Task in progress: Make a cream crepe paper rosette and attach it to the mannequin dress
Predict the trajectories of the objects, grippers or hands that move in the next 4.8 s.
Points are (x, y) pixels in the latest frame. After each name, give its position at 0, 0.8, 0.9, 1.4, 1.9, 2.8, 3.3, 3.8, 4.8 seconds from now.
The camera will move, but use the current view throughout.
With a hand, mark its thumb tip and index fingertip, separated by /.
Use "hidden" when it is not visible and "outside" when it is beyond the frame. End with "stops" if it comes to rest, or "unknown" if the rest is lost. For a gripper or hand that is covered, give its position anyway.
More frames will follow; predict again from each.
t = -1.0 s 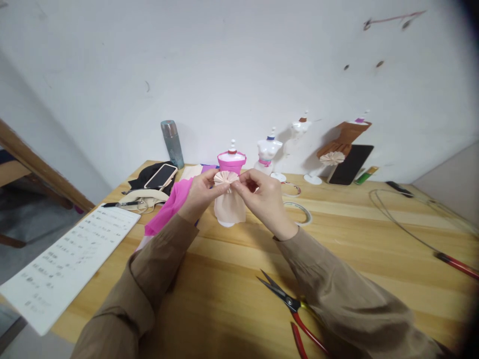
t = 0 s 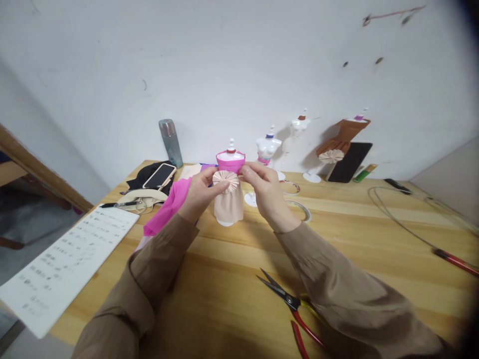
left hand: (231, 183)/(229, 173) (232, 182)/(227, 170) (232, 182)/(226, 165) (232, 182)/(224, 160) (235, 184)/(229, 162) (231, 185)/(231, 170) (233, 184)/(230, 164) (234, 183)/(231, 165) (230, 182)/(230, 161)
right hand: (240, 167)/(232, 170) (241, 168)/(233, 166) (243, 167)/(237, 164) (239, 184)/(231, 174) (238, 183)/(231, 175) (240, 184)/(233, 176) (245, 183)/(245, 175) (238, 183)/(229, 183) (239, 190)/(233, 192)

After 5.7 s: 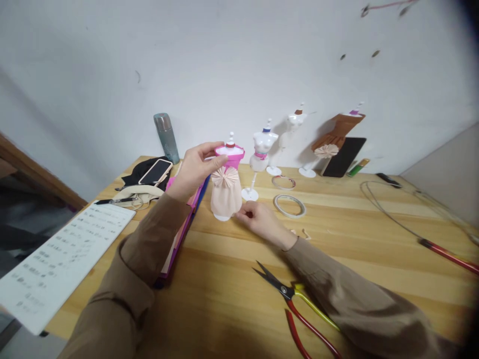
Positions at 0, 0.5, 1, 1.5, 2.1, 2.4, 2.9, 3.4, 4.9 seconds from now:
mini mannequin in pink and cream dress: (227, 181) (225, 182) (231, 185) (235, 187) stops
left hand: (229, 158)/(228, 145) (215, 151)/(222, 146) (219, 155)/(232, 156) (230, 163)/(231, 165) (234, 164)/(234, 164) (235, 165)/(231, 169) (237, 167)/(232, 170) (238, 168)/(237, 166) (229, 161)/(236, 164)
right hand: (236, 214)/(243, 223) (250, 141)/(247, 138) (234, 141)/(231, 144) (240, 142)/(235, 145) (239, 143)/(234, 147) (238, 141)/(234, 147) (237, 142)/(234, 148) (237, 143)/(232, 147) (240, 143)/(233, 147)

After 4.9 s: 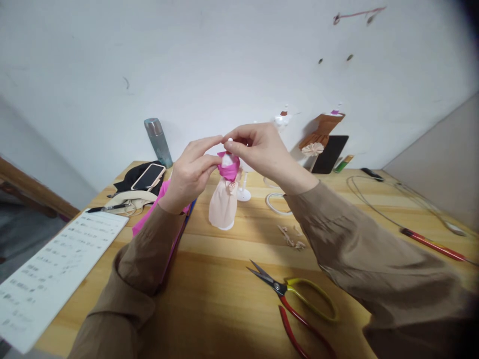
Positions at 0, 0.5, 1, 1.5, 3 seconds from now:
left hand: (218, 163)/(225, 166) (224, 168)/(227, 169) (228, 168)/(228, 173) (205, 156)/(210, 148) (221, 161)/(224, 165)
right hand: (228, 145)/(221, 149) (229, 145)/(223, 150) (228, 145)/(222, 149) (224, 145)/(223, 149) (238, 149)/(230, 150)

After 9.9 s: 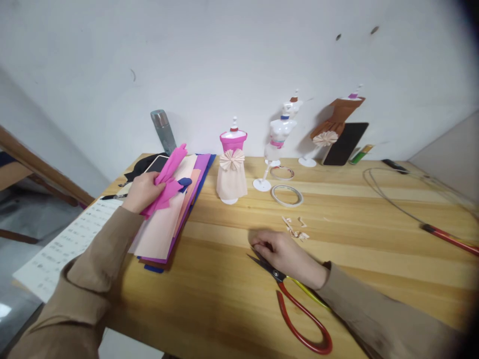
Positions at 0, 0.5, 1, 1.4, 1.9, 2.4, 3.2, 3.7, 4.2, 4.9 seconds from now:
large magenta crepe paper sheet: (165, 183) (147, 147) (179, 182) (254, 254) (254, 247) (242, 244) (249, 245) (248, 249) stops
left hand: (166, 182)/(164, 181) (155, 162)/(153, 159) (195, 195)/(201, 203) (254, 263)/(267, 250) (228, 212)/(249, 226) (233, 226)/(232, 227) (254, 214)/(245, 220) (243, 212)/(243, 210) (252, 219)/(246, 208) (247, 217)/(238, 221)
right hand: (259, 245)/(261, 253) (258, 244)/(260, 254) (254, 248)/(243, 222) (257, 251)/(256, 248) (270, 230)/(268, 212) (266, 238)/(259, 210) (267, 216)/(265, 210) (271, 219)/(269, 213) (262, 222)/(263, 215) (260, 219)/(268, 223)

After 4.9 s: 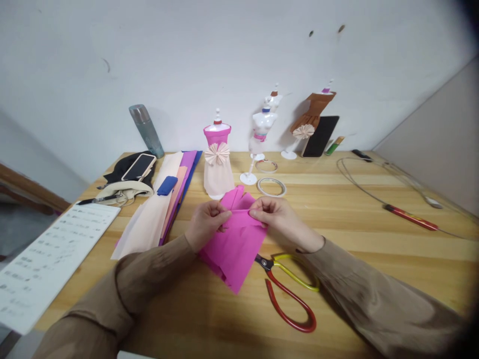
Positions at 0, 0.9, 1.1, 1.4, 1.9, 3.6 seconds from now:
large magenta crepe paper sheet: (234, 244) (234, 244) (240, 239) (238, 233) (233, 245) (162, 191)
small magenta crepe paper strip: (239, 212) (223, 197) (245, 179) (257, 167) (269, 173) (242, 228)
left hand: (234, 212)/(226, 217) (215, 196)/(213, 206) (245, 234)/(227, 213) (234, 236)/(228, 211) (214, 249)/(234, 215) (169, 201)/(169, 206)
right hand: (247, 212)/(254, 215) (239, 191)/(239, 194) (259, 179)/(262, 180) (274, 168)/(278, 169) (284, 169)/(290, 171) (247, 218)/(244, 225)

